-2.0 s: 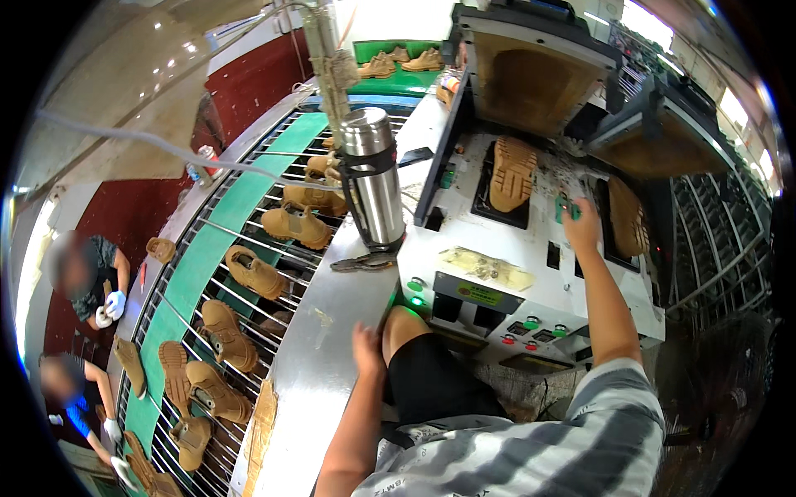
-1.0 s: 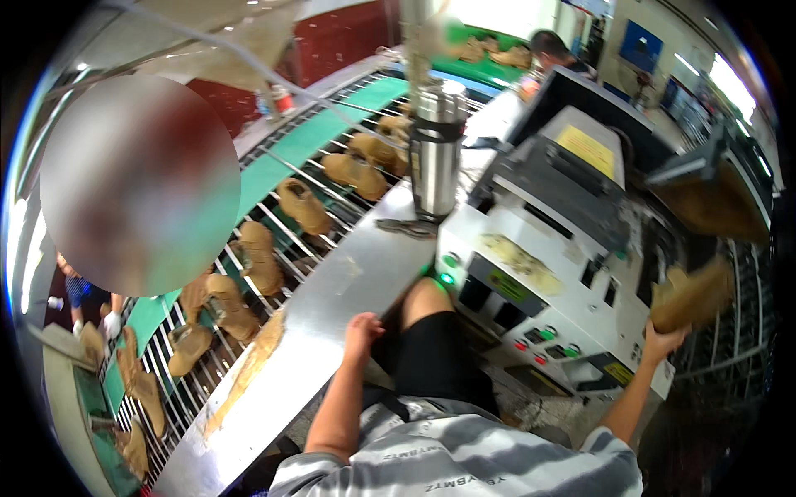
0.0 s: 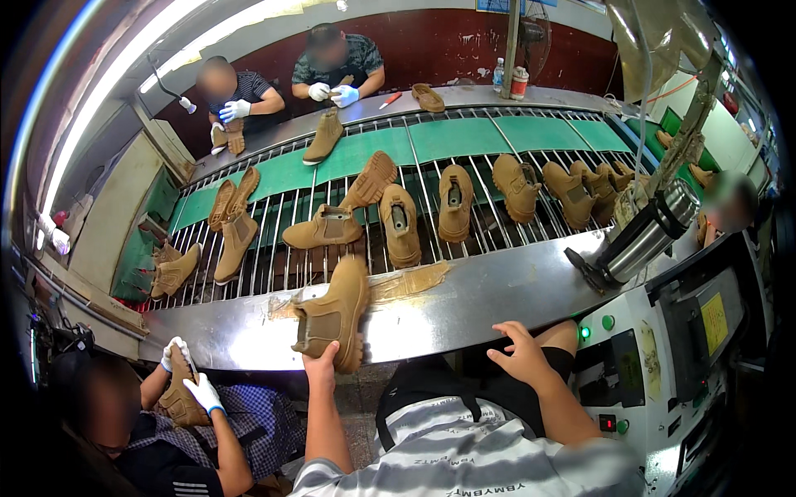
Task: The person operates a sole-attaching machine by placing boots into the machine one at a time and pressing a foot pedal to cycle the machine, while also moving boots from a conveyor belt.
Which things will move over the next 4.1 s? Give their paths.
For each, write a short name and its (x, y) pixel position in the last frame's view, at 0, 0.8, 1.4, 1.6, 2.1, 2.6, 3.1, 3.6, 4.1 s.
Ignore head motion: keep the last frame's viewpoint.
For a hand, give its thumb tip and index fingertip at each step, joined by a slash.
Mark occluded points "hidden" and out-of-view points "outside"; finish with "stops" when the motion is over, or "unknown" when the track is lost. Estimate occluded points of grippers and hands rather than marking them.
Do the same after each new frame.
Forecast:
tan suede boot: (336, 313) (374, 294) stops
tan suede boot: (369, 180) (382, 169) (393, 158) (420, 171) (619, 338) (711, 456) (703, 440) stops
left hand: (339, 345)/(322, 328) (376, 207)/(381, 178) (388, 163)/(386, 142) (380, 188)/(389, 164) (585, 356)/(598, 358) (498, 317)/(499, 316) (489, 309)/(490, 309) (497, 308)/(495, 308) (577, 454)/(576, 451)
right hand: (492, 350)/(496, 326) (511, 302)/(517, 298) (511, 300)/(516, 300) (512, 296)/(515, 295) (637, 367)/(617, 326) unknown

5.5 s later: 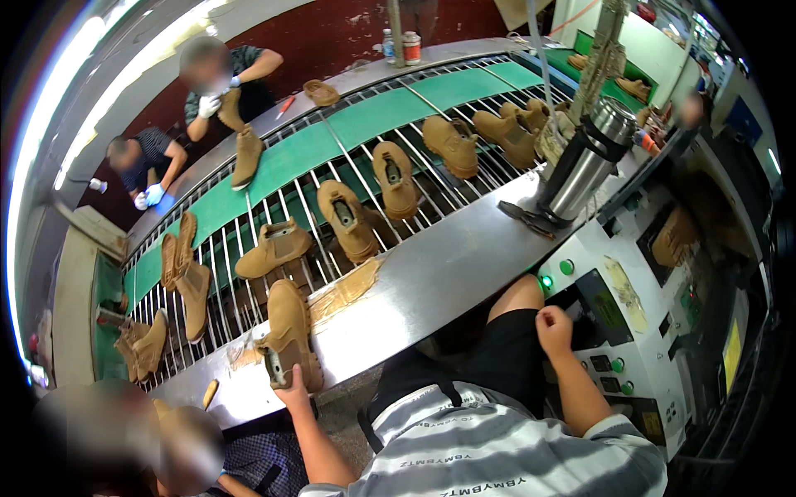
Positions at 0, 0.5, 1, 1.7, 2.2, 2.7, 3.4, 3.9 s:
tan suede boot: (289, 335) (305, 324) (308, 316) (286, 351) (286, 351) (286, 351) (276, 346) (289, 292)
tan suede boot: (675, 236) (675, 244) (682, 242) (452, 344) (253, 378) (232, 406) (263, 383) (253, 371)
left hand: (296, 365)/(283, 363) (322, 361)/(307, 358) (340, 358)/(307, 345) (470, 419)/(458, 359) (257, 436)/(256, 384) (241, 458)/(236, 425) (292, 416)/(269, 409) (277, 402)/(265, 398)
right hand: (540, 314)/(541, 314) (676, 224)/(696, 224) (695, 225)/(698, 230) (522, 366)/(494, 301) (425, 393)/(406, 370) (322, 405)/(291, 360) (273, 356)/(266, 347) (302, 278)/(297, 284)

